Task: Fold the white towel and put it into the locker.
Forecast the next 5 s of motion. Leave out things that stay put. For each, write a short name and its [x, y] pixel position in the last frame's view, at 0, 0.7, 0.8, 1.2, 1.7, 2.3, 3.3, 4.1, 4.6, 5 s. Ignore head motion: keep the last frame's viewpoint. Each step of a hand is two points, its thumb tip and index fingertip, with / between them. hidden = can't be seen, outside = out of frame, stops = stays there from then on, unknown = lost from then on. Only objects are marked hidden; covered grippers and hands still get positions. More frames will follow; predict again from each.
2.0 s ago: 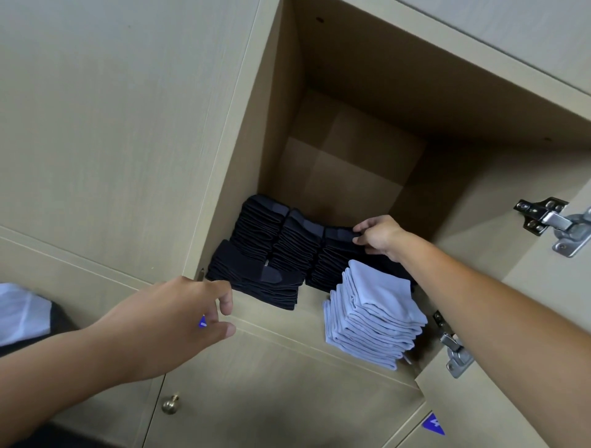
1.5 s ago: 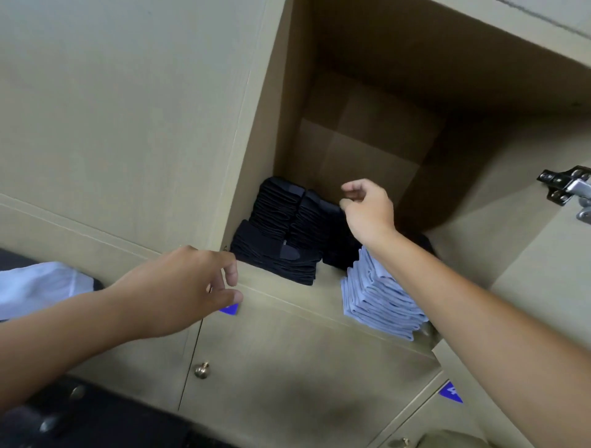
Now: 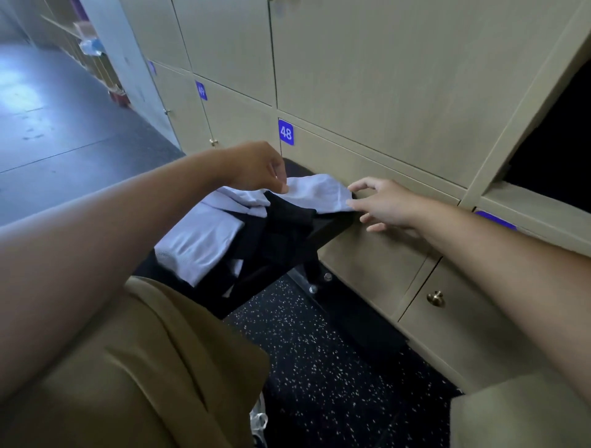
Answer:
pale lavender fabric sleeve with ring pad: [315, 192] [300, 177] [304, 173] [322, 153] [409, 144] [425, 241] [424, 230] [447, 239] [514, 238] outside
pale lavender fabric sleeve: [240, 200] [229, 208] [230, 208] [233, 194] [309, 162] [392, 196] [392, 190] [423, 177] [551, 164] outside
left hand: [285, 190]/[281, 189] [260, 219]/[255, 201] [265, 228]/[257, 204] [249, 188]/[248, 188] [311, 132]/[305, 135] [396, 169]/[396, 162] [405, 159]/[404, 159] [428, 138]/[406, 149] [488, 178]/[467, 178] outside/[555, 192]
right hand: [345, 203]/[345, 194] [342, 162]/[339, 158] [341, 158]/[342, 153] [368, 134]/[362, 126] [435, 99]/[423, 87] [448, 138]/[436, 152] [431, 163]/[442, 176] [464, 167]/[488, 135] outside outside

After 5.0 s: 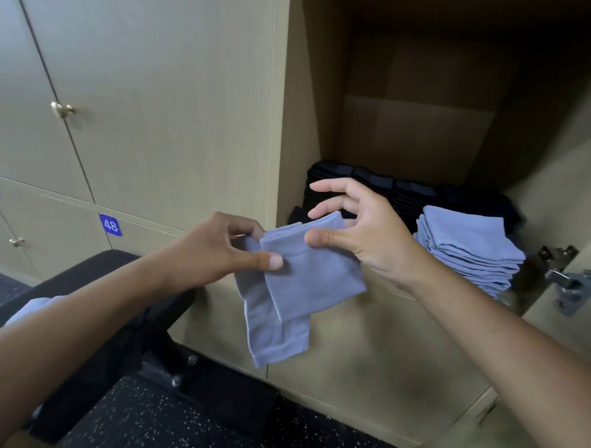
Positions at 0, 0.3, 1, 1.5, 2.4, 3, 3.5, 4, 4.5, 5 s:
pale lavender fabric sleeve with ring pad: [266, 319] [277, 334] [259, 303] [293, 306] [307, 302] [312, 325] [303, 327] [298, 324] [277, 296] [238, 283]
pale lavender fabric sleeve: [312, 267] [320, 283] [305, 247] [307, 225] [378, 202] [481, 202] [468, 219] [465, 224] [454, 232] [454, 232]
left hand: [293, 261]/[272, 260] [320, 271]/[294, 276] [292, 243]/[278, 254] [293, 224]/[293, 242] [331, 250]/[318, 266] [342, 279]/[324, 287] [333, 280]/[315, 289] [327, 277]/[311, 284] [299, 246]/[282, 251] [241, 221]/[225, 225]
right hand: [305, 236]/[314, 188] [310, 245]/[308, 199] [334, 228]/[352, 189] [322, 225]/[324, 212] [392, 201]/[388, 174] [493, 200]/[496, 179] [481, 223]/[478, 205] [471, 218]/[479, 205] [338, 230]/[335, 216] [267, 320]/[269, 303]

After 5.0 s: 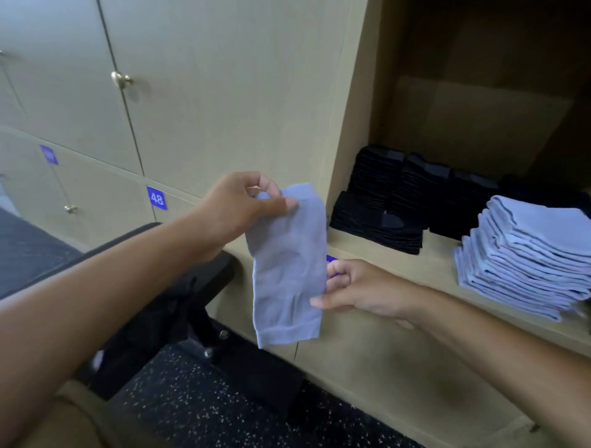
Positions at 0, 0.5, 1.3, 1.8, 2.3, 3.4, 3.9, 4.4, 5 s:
pale lavender fabric sleeve with ring pad: [288, 264] [264, 261] [280, 252] [312, 264] [329, 261] [395, 186] [486, 181] [562, 201] [547, 214]
left hand: [297, 201]/[281, 203] [241, 194]/[227, 182] [229, 215]/[215, 223] [314, 236]/[294, 233] [337, 224]/[330, 240] [359, 197]/[363, 168] [457, 191]/[447, 167] [539, 207]/[513, 185] [516, 205]/[511, 195]
right hand: [314, 305]/[314, 287] [311, 299]/[313, 290] [347, 244]/[345, 239] [339, 231]/[336, 230] [336, 215]/[325, 225] [423, 179]/[420, 167] [521, 179]/[518, 155] outside outside/[572, 216]

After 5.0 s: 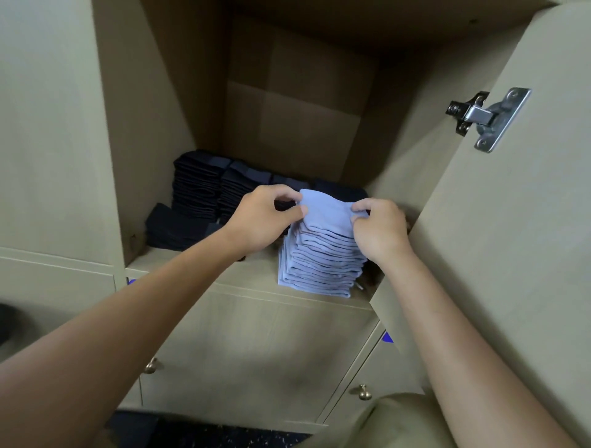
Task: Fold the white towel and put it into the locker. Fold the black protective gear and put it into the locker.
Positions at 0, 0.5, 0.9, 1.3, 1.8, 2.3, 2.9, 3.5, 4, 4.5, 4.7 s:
left hand: [304, 207]/[304, 198] [265, 217]/[268, 211] [195, 225]/[197, 230] [77, 248]/[81, 252] outside outside outside outside outside outside outside
right hand: [359, 217]/[349, 211] [316, 207]/[315, 208] [262, 209]/[259, 200] [150, 248]/[143, 237] outside outside outside outside outside outside [28, 238]/[36, 217]

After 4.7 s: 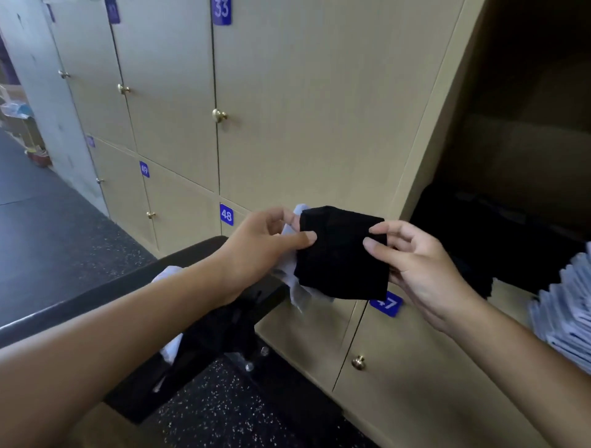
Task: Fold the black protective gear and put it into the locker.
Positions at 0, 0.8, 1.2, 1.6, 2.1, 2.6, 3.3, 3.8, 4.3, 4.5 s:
white fabric sleeve with loose threads: [292, 268] [414, 261] [438, 262] [440, 264] [450, 256] [452, 297] [455, 291] [472, 290] [463, 293] [468, 297]
black protective sleeve: [342, 253] [466, 285] [492, 289] [495, 290] [504, 288] [531, 270] [533, 263] outside outside outside
left hand: [315, 236]/[299, 239] [439, 264]/[414, 255] [451, 270]/[435, 260] [455, 271]/[438, 262] [462, 266]/[445, 259] [474, 255]/[480, 255] [496, 239]/[481, 248] [482, 279]/[461, 282] [461, 286]/[453, 283] [468, 294]/[460, 287]
right hand: [366, 242]/[367, 228] [449, 263]/[464, 252] [481, 266]/[487, 249] [483, 263]/[488, 255] [486, 257]/[490, 255] [527, 243]/[535, 234] [521, 264]/[528, 247] outside outside outside

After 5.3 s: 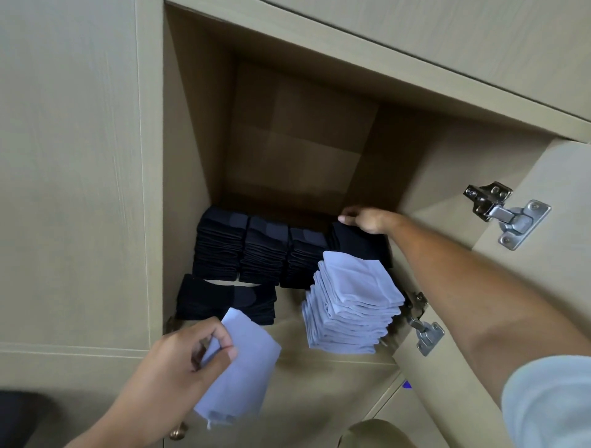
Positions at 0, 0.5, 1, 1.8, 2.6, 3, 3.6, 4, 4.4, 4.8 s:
white fabric sleeve with loose threads: [239, 368] [236, 361] [221, 351] [225, 378] [219, 380] [220, 366] [241, 323] [300, 273] [355, 262] [363, 268]
left hand: [236, 354]/[227, 355] [233, 354]/[224, 345] [202, 357]/[199, 346] [208, 352]/[194, 357] [221, 365]/[198, 368] [237, 373]/[209, 363] [232, 328]/[222, 327] [270, 262]/[271, 260] [328, 259]/[329, 243] [356, 266]/[344, 251]
right hand: [338, 217]/[340, 220] [315, 208]/[314, 210] [241, 322]/[239, 304] [229, 351]/[232, 347] [233, 345]/[224, 346] [244, 324]/[216, 343] [281, 315]/[268, 307] [326, 296]/[326, 275] [385, 274]/[382, 249] [377, 273]/[379, 257]

